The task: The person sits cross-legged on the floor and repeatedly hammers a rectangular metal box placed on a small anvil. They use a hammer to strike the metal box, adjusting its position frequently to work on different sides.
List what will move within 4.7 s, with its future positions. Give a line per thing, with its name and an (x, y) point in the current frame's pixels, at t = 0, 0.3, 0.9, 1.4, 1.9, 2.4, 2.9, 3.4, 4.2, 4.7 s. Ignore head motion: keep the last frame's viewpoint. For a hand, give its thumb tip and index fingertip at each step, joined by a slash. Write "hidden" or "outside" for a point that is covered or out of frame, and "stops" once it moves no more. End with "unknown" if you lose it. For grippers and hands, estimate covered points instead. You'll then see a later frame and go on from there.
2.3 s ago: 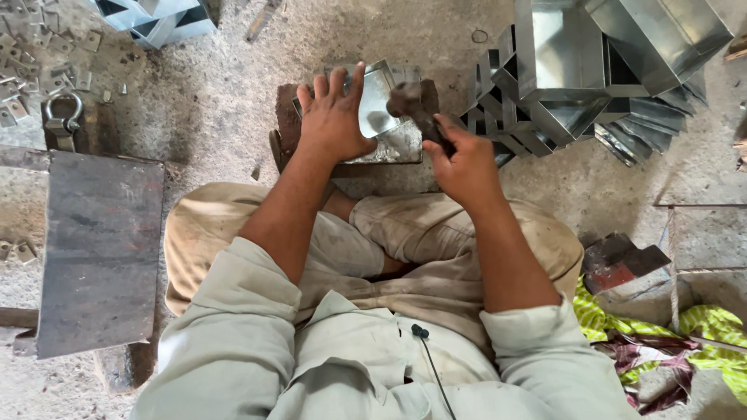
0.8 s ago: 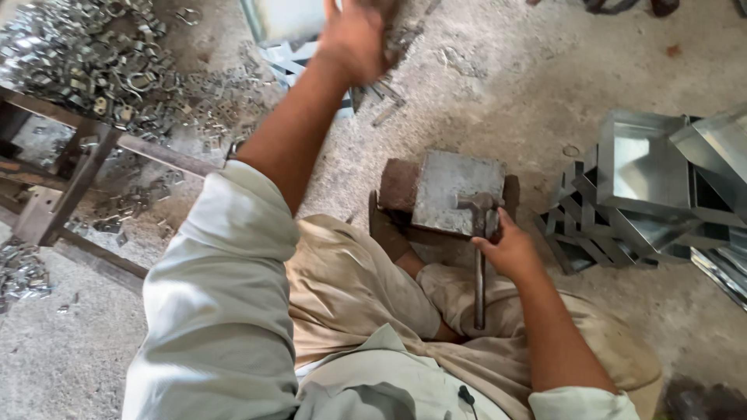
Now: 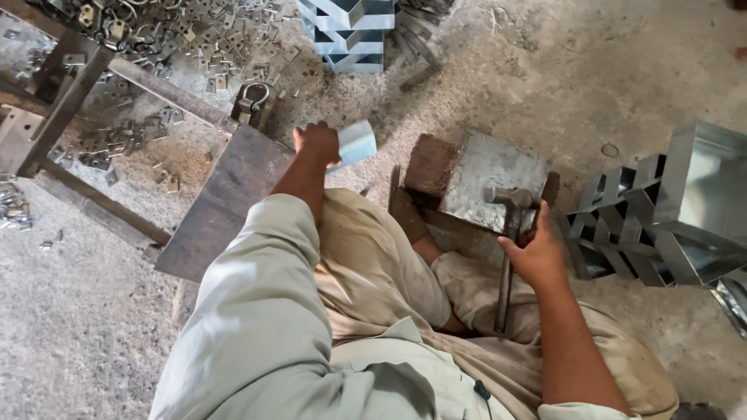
ball-peen hammer: (514, 219) (507, 219) (507, 222) (501, 214) (495, 207) (514, 221) (557, 206) (742, 261) outside (576, 184)
bluish sheet-metal box: (353, 145) (349, 151) (488, 30) (467, 33) stops
rectangular sheet-metal box: outside outside outside outside (655, 123) (483, 165) (505, 138) stops
left hand: (337, 165)/(328, 136) (335, 146)/(331, 133) (559, 42)/(549, 21) (709, 226)/outside (618, 171)/(606, 165) (465, 199)/(466, 160) (500, 186)/(479, 99) stops
right hand: (500, 240)/(550, 200) (494, 237)/(545, 193) (488, 238)/(540, 197) (476, 215)/(500, 186) (484, 222)/(522, 199) (512, 222)/(505, 230) (544, 231)/(552, 229) (643, 236)/(654, 231) (638, 219)/(658, 222) (568, 217)/(582, 212)

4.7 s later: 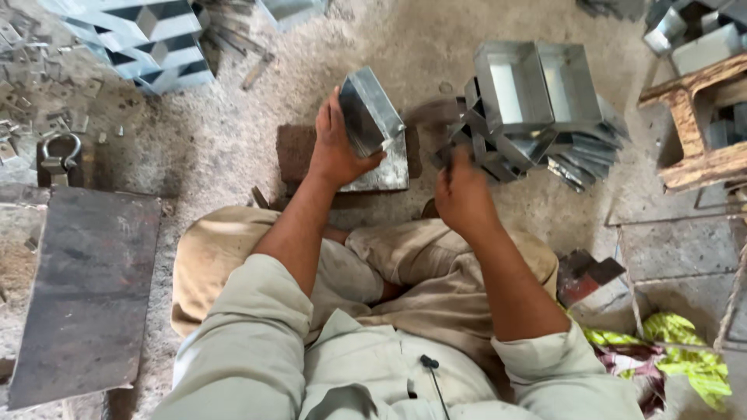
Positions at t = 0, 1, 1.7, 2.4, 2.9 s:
ball-peen hammer: (444, 134) (493, 119) (592, 133) (421, 140) (481, 141)
rectangular sheet-metal box: (369, 111) (352, 130) (365, 116) (360, 106) (341, 164)
left hand: (380, 153)/(331, 84) (370, 164)/(338, 95) (384, 159)/(334, 88) (379, 156)/(330, 81) (360, 150)/(315, 122)
right hand: (448, 165)/(456, 157) (479, 147)/(469, 143) (584, 172)/(558, 169) (437, 167)/(440, 156) (475, 164)/(468, 149)

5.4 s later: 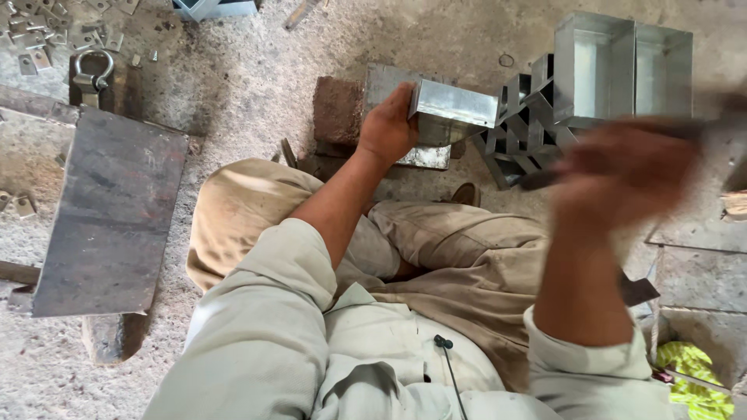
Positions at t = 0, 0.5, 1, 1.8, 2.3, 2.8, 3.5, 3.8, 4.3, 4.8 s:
ball-peen hammer: (689, 128) (492, 65) (667, 116) (496, 131) (504, 125) (678, 135) (549, 134) (550, 133) (648, 147) (484, 132)
rectangular sheet-metal box: (453, 114) (453, 111) (401, 111) (407, 113) (401, 113) (450, 118) (426, 146) (411, 120) (390, 130) (405, 119)
left hand: (416, 110)/(415, 89) (420, 106)/(416, 86) (406, 100)/(421, 91) (412, 103)/(424, 99) (404, 102)/(417, 91) (408, 121)/(411, 94) (406, 129)/(413, 110) (394, 115)/(379, 53) (391, 105)/(400, 103) (405, 111)/(417, 97)
right hand: (670, 125)/(634, 128) (485, 114)/(493, 100) (620, 164)/(655, 127) (496, 155)/(509, 134) (496, 155)/(504, 142) (613, 168)/(661, 134) (527, 163)/(539, 142) (526, 154)/(527, 146) (600, 179)/(634, 162) (495, 162)/(511, 145)

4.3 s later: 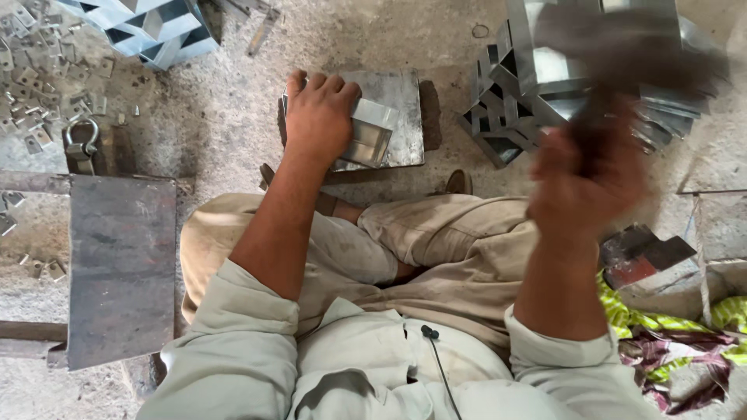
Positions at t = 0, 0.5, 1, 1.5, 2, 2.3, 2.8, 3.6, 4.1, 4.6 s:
ball-peen hammer: (613, 87) (443, 107) (686, 53) (394, 70) (400, 62) (402, 73) (600, 72) (462, 109) (455, 115) (722, 185)
rectangular sheet-metal box: (350, 126) (361, 111) (404, 97) (412, 94) (422, 98) (421, 100) (366, 109) (367, 118) (370, 113) (379, 74)
left hand: (345, 100)/(354, 96) (360, 103)/(368, 86) (368, 100)/(361, 71) (383, 103)/(373, 77) (390, 102)/(385, 79) (391, 103)/(387, 83) (373, 100)/(385, 92) (371, 100)/(380, 90) (379, 159)/(369, 64) (398, 126)/(338, 44)
right hand: (565, 135)/(602, 107) (461, 137)/(474, 115) (589, 121)/(638, 95) (417, 117)/(424, 75) (432, 112)/(435, 57) (419, 113)/(421, 71) (546, 130)/(571, 103) (461, 139)/(471, 117) (454, 138)/(464, 119) outside

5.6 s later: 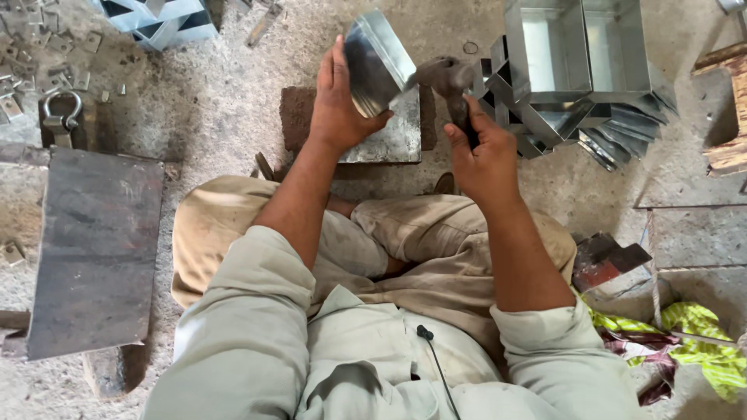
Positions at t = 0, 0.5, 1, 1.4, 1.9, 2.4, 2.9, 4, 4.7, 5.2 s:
ball-peen hammer: (455, 96) (549, 92) (452, 109) (649, 97) (475, 106) (506, 102) (436, 113) (456, 104) (420, 138) (430, 144)
rectangular sheet-metal box: (378, 64) (354, 97) (365, 92) (375, 77) (380, 74) (369, 93) (365, 102) (372, 76) hidden hidden
left hand: (392, 115)/(334, 35) (373, 142)/(344, 59) (374, 132)/(351, 50) (400, 124)/(341, 43) (398, 123)/(341, 44) (369, 138)/(359, 51) (377, 144)/(370, 60) (395, 123)/(332, 42) unknown
right hand: (448, 124)/(462, 95) (526, 128)/(532, 97) (456, 131)/(465, 109) (639, 150)/(621, 137) (476, 140)/(486, 111) (502, 134)/(513, 106) (443, 130)/(451, 116) (451, 132)/(456, 110) (411, 159)/(442, 111) (417, 160)/(448, 116)

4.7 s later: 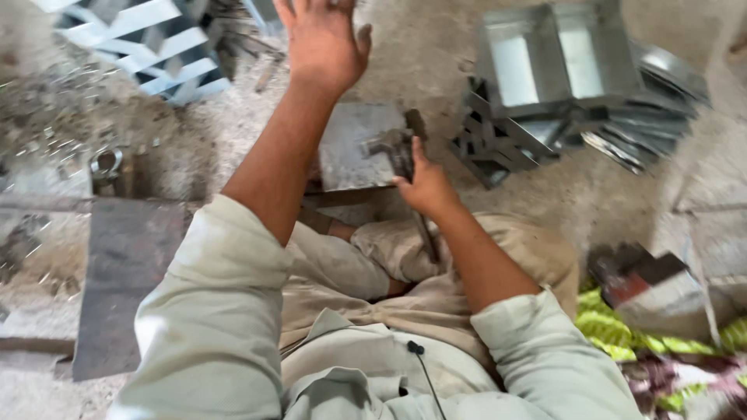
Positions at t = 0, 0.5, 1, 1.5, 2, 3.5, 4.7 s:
ball-peen hammer: (402, 161) (414, 166) (420, 149) (428, 151) (616, 153) (569, 118) (379, 105)
rectangular sheet-metal box: (523, 61) (516, 66) (327, 143) (344, 152) (347, 129) (397, 126) (392, 128)
right hand: (395, 182)/(421, 134) (401, 182)/(430, 138) (415, 163)/(416, 162) (422, 173)/(424, 160) (556, 134)/(563, 132) (522, 118)/(513, 119) (393, 136)/(395, 108)

